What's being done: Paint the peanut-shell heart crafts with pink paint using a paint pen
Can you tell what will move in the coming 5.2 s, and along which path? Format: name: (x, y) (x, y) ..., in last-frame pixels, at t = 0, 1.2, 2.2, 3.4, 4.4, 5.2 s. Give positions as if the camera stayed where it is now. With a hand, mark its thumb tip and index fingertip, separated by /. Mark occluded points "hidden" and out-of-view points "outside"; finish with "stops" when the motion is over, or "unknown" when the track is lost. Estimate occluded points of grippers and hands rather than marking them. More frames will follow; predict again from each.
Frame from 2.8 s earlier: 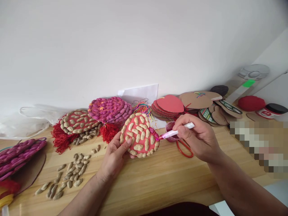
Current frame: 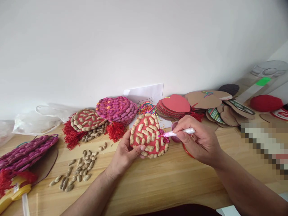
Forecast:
white paint pen with pink tip: (178, 133) (165, 148) (167, 139) (175, 133) stops
left hand: (147, 147)/(140, 128) (151, 152)/(143, 127) (151, 152)/(142, 126) (141, 142)/(140, 127) stops
right hand: (177, 133)/(176, 135) (164, 155)/(162, 152) (169, 143)/(165, 142) (176, 134)/(174, 134) stops

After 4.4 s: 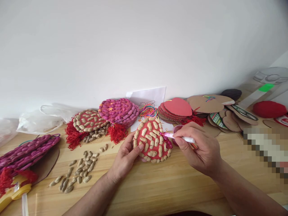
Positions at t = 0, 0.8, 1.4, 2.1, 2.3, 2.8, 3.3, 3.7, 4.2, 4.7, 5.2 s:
red heart craft with peanut shells: (152, 140) (152, 141) (151, 139) (149, 136) (149, 134) (147, 133) (148, 133) (148, 135) stops
white paint pen with pink tip: (178, 137) (179, 136) (178, 136) (183, 137) (186, 135) (187, 132) (189, 132) (194, 129) (191, 133) (186, 134) (186, 136)
right hand: (177, 139)/(175, 139) (179, 138)/(176, 138) (179, 138)/(176, 138) (183, 140)/(181, 138) (188, 137)/(186, 135) (189, 134)/(186, 132) (192, 134)/(189, 132) (198, 129)/(193, 129) (194, 132)/(189, 133) (190, 134)/(186, 135) (188, 134)/(185, 137)

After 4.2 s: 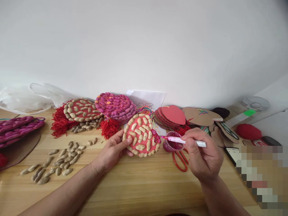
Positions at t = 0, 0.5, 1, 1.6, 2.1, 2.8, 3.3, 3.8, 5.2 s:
red heart craft with peanut shells: (141, 136) (142, 137) (141, 137) (143, 141) (144, 142) (145, 143) (145, 145) (147, 148) (148, 152)
white paint pen with pink tip: (184, 140) (180, 140) (179, 142) (179, 139) (178, 137) (180, 136) (181, 135) (176, 135) (158, 152)
left hand: (134, 139)/(135, 134) (134, 139)/(136, 135) (134, 139)/(135, 134) (135, 142)/(137, 137) (135, 143)/(139, 136) (136, 144)/(139, 137) (137, 146)/(140, 138) (139, 149)/(143, 141) (140, 151)/(145, 142)
right hand: (187, 139)/(183, 140) (182, 141)/(179, 141) (181, 141)/(177, 143) (182, 140)/(178, 140) (181, 139)/(177, 138) (183, 137)/(179, 136) (184, 136)/(180, 134) (179, 139)/(176, 136) (158, 156)/(154, 154)

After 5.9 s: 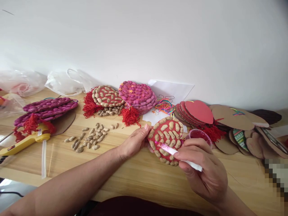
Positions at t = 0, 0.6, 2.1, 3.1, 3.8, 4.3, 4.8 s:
red heart craft with peanut shells: (167, 141) (164, 134) (163, 129) (162, 132) (164, 133) (166, 133) (166, 135)
white paint pen with pink tip: (179, 156) (182, 159) (233, 149) (204, 139) (219, 138) (221, 138) (220, 135)
left hand: (148, 124)/(163, 132) (146, 119)/(158, 130) (151, 124)/(155, 123) (156, 130)/(157, 126) (156, 131)/(159, 126) (156, 133)/(159, 129) (156, 135)/(160, 129)
right hand: (179, 159)/(175, 157) (185, 162)/(180, 161) (240, 143)/(236, 145) (202, 134)/(202, 139) (218, 133)/(218, 138) (222, 133)/(221, 138) (224, 132)/(222, 135)

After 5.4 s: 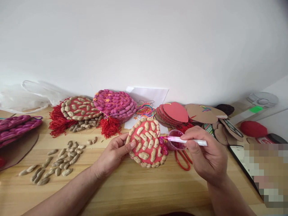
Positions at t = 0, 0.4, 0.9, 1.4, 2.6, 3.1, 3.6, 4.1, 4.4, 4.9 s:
white paint pen with pink tip: (184, 140) (181, 141) (181, 141) (178, 143) (176, 143) (179, 142) (184, 139) (184, 139) (183, 139) (186, 138)
left hand: (138, 143)/(142, 137) (138, 142)/(141, 139) (138, 146)/(143, 138) (138, 146)/(142, 139) (140, 152)/(140, 149) (138, 146)/(141, 144) (135, 143)/(141, 137) (135, 142)/(141, 137) stops
right hand: (188, 141)/(183, 140) (181, 142)/(178, 141) (181, 142)/(178, 141) (178, 144)/(176, 143) (176, 146)/(174, 146) (180, 144)/(177, 143) (187, 141)/(183, 139) (187, 140)/(184, 138) (188, 140)/(184, 139) (192, 138)/(187, 138)

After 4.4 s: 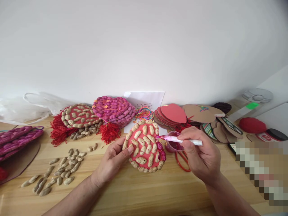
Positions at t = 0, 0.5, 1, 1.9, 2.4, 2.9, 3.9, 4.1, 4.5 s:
red heart craft with peanut shells: (144, 146) (144, 146) (145, 149) (145, 152) (145, 152) (144, 154) (144, 153) (145, 154) (144, 149)
left hand: (134, 147)/(139, 141) (134, 146)/(139, 139) (134, 146)/(139, 142) (134, 147)/(137, 144) (134, 147)/(137, 144) (133, 148)/(136, 146) (134, 148)/(134, 147) (134, 149)/(137, 146) (134, 146)/(137, 143)
right hand: (185, 141)/(181, 140) (188, 139)/(183, 139) (189, 136)/(182, 136) (192, 132)/(186, 135) (190, 133)/(184, 135) (191, 130)/(185, 133) (192, 129)/(185, 132) (191, 131)/(186, 133) (191, 134)/(186, 135)

